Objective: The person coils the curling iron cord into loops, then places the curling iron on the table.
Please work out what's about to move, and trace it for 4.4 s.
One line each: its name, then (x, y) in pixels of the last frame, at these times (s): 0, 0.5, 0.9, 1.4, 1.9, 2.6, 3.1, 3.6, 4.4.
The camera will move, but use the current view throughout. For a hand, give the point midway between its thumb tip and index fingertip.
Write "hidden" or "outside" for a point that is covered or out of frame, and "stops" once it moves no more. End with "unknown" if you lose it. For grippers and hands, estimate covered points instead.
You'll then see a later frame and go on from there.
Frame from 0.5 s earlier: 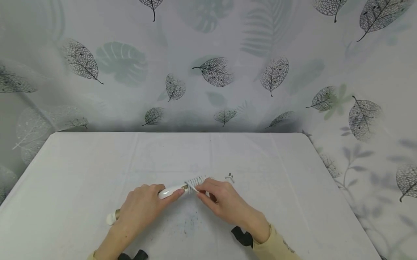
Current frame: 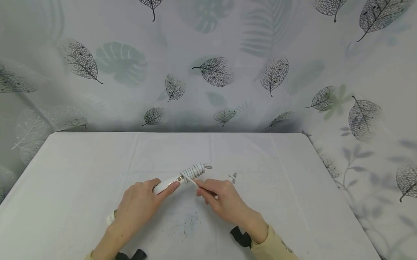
white curling iron with cord: (161, 188) (162, 187) (165, 188) (169, 191) (173, 194) (179, 207) (180, 212) (178, 214) (170, 200)
left hand: (172, 191) (173, 189) (176, 192) (180, 195) (182, 199) (185, 214) (184, 221) (186, 223) (179, 206)
right hand: (197, 189) (197, 197) (196, 201) (197, 194) (202, 194) (203, 194) (207, 194) (208, 196) (199, 191)

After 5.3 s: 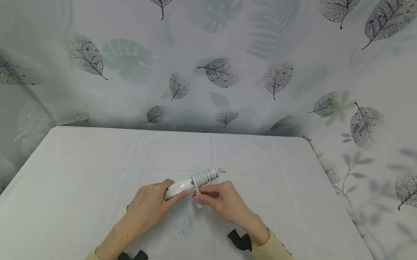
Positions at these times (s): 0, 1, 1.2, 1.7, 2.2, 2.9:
white curling iron with cord: (175, 189) (181, 196) (184, 199) (188, 210) stops
left hand: (183, 193) (186, 199) (183, 203) (182, 212) (186, 212) (188, 214)
right hand: (197, 197) (202, 201) (205, 202) (212, 202) (211, 194) (221, 184)

